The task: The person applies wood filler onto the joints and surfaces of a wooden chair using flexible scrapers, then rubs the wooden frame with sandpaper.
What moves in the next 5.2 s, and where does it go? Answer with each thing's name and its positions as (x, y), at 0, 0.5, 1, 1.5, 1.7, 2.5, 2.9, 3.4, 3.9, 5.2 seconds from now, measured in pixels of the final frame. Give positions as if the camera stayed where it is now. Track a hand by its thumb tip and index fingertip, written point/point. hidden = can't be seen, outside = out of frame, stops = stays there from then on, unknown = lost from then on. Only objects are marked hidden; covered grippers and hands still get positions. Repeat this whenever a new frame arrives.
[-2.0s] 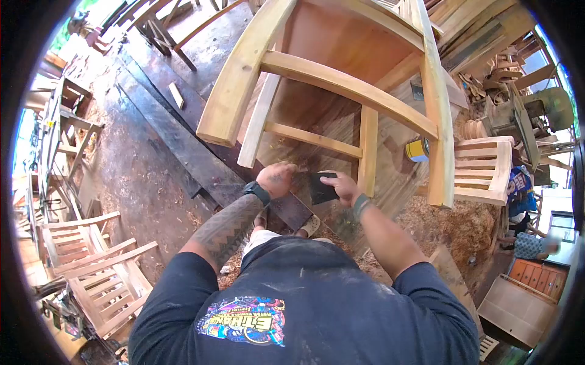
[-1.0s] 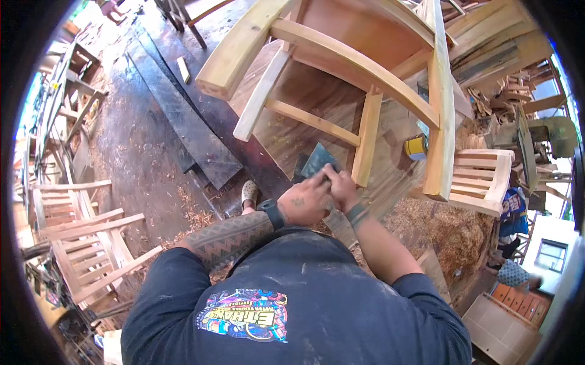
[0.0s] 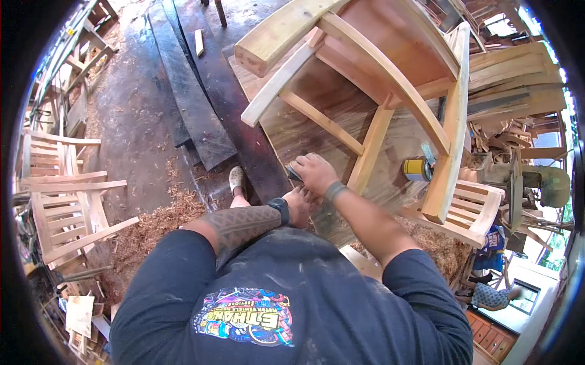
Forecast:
black flexible scraper: (294, 173) (302, 163) (297, 171) (299, 163) (303, 167) (296, 148) (312, 169) (300, 174) (301, 170) (301, 159)
shiny blue-green scraper: (294, 171) (299, 176) (302, 166) (295, 175) (308, 183) (356, 180) (347, 178) (329, 176) (312, 175) (326, 168)
left hand: (306, 219)/(320, 200) (304, 219)/(317, 201) (307, 218)/(320, 199) (305, 219)/(316, 201) (308, 218)/(319, 200) (295, 155)/(287, 152) (312, 200)/(312, 178) (287, 200)/(294, 177) (299, 174)/(285, 185) (299, 165)/(290, 182)
right hand: (300, 175)/(295, 168) (306, 178)/(300, 171) (308, 166)/(305, 158) (300, 178)/(291, 167) (317, 186)/(311, 177) (359, 176)/(353, 174) (348, 174)/(348, 171) (312, 172)/(310, 165) (329, 195)/(324, 189) (330, 163)/(329, 160)

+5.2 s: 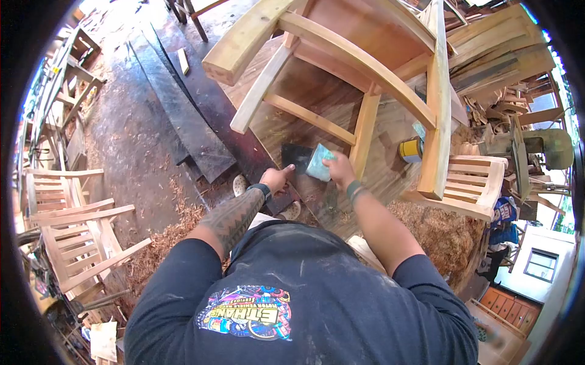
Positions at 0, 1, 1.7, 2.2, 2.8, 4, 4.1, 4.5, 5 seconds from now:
shiny blue-green scraper: (321, 162) hidden hidden (299, 154) (316, 163) (313, 154) (306, 156) (313, 151) (311, 152)
right hand: (325, 158)/(323, 154) (305, 167)/(302, 160) (302, 167)/(301, 159) (301, 157)/(303, 150) (317, 158)/(323, 156) (312, 149)/(313, 144) (307, 151)/(308, 144) (309, 148)/(310, 142) (307, 146)/(307, 139)

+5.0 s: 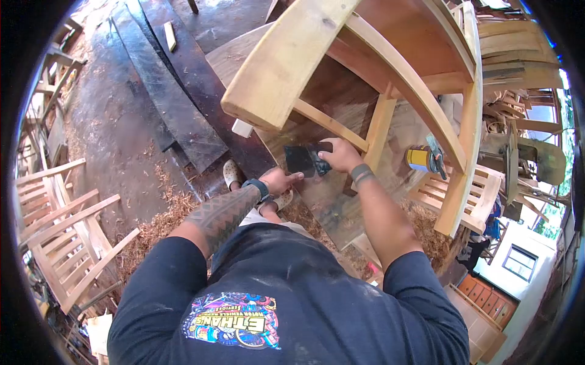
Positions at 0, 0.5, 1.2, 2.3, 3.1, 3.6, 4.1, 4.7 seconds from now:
black flexible scraper: (298, 160) (300, 161) (297, 159) (369, 203) (393, 228) (405, 223) (406, 244) (391, 212)
shiny blue-green scraper: (321, 159) (335, 166) (317, 172) (392, 208) (391, 188) (405, 218) (403, 208) (421, 227)
left hand: (303, 174)/(286, 191) (299, 174)/(286, 188) (298, 174)/(287, 176) (366, 194)/(373, 182) (396, 230)/(401, 212) (409, 225)/(411, 207) (400, 246)/(403, 239) (396, 211)/(398, 191)
right hand: (318, 153)/(317, 143) (340, 166)/(342, 155) (311, 179)/(311, 173) (403, 189)/(389, 184) (384, 180)/(359, 176) (393, 207)/(360, 221) (395, 240)/(368, 213) (426, 230)/(411, 203)

